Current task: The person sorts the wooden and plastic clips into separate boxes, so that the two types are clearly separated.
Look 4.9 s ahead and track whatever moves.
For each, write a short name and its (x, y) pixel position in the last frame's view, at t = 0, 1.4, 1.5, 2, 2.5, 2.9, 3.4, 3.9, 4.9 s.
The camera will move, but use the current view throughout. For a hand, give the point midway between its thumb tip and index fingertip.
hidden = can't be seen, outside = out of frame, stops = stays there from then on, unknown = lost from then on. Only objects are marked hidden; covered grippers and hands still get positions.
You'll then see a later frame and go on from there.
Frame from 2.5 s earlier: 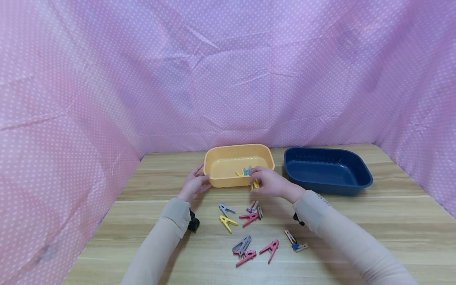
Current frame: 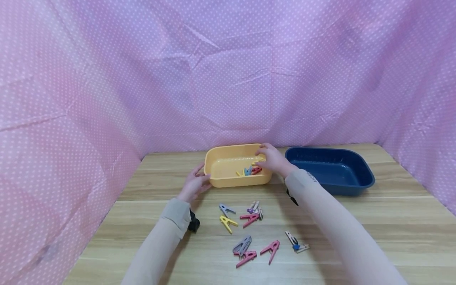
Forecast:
right hand: (255, 160) (252, 182) (252, 186) (249, 201) (247, 213) (247, 224) (246, 229) (247, 232) (243, 230)

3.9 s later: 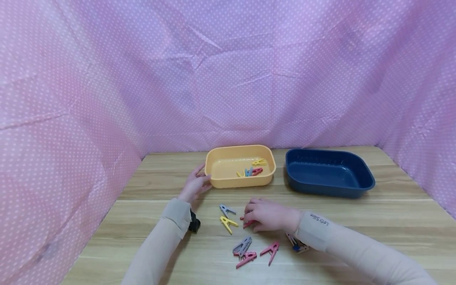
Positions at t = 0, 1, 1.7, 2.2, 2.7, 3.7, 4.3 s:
red plastic clothespin: (249, 221) (247, 222) (246, 215) (247, 206) (250, 193) (251, 161) (251, 150)
right hand: (247, 231) (243, 229) (243, 223) (245, 214) (246, 199) (249, 166) (247, 154)

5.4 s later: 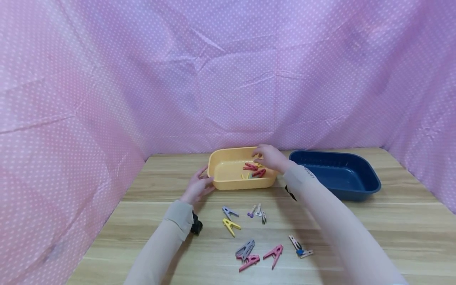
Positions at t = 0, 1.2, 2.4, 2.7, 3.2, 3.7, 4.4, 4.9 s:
right hand: (252, 161) (248, 183) (263, 216) (266, 230) (268, 241) (270, 247) (272, 257) (273, 258)

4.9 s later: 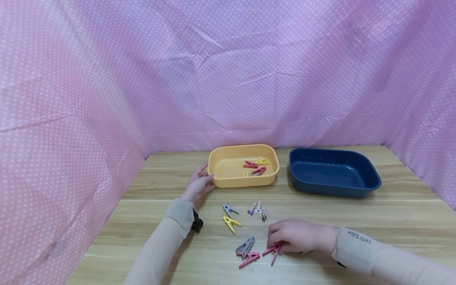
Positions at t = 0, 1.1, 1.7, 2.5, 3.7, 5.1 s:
pink plastic clothespin: (274, 251) (271, 237) (260, 217) (252, 203) (249, 183) (250, 153)
right hand: (272, 255) (267, 241) (257, 223) (250, 207) (247, 187) (248, 157)

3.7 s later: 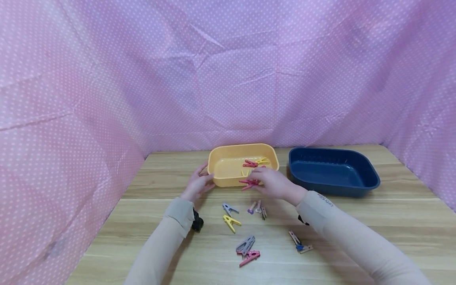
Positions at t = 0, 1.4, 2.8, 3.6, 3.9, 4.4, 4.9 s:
pink plastic clothespin: (250, 184) (251, 153) (248, 166) stops
right hand: (248, 187) (249, 157) (248, 157) (251, 158) (255, 157) (255, 168) (251, 182)

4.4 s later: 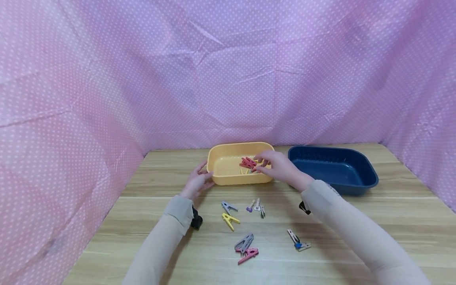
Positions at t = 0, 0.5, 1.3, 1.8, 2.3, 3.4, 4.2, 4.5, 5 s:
right hand: (254, 166) (250, 180) (237, 201) (233, 213) (231, 229) (235, 244) (237, 249) stops

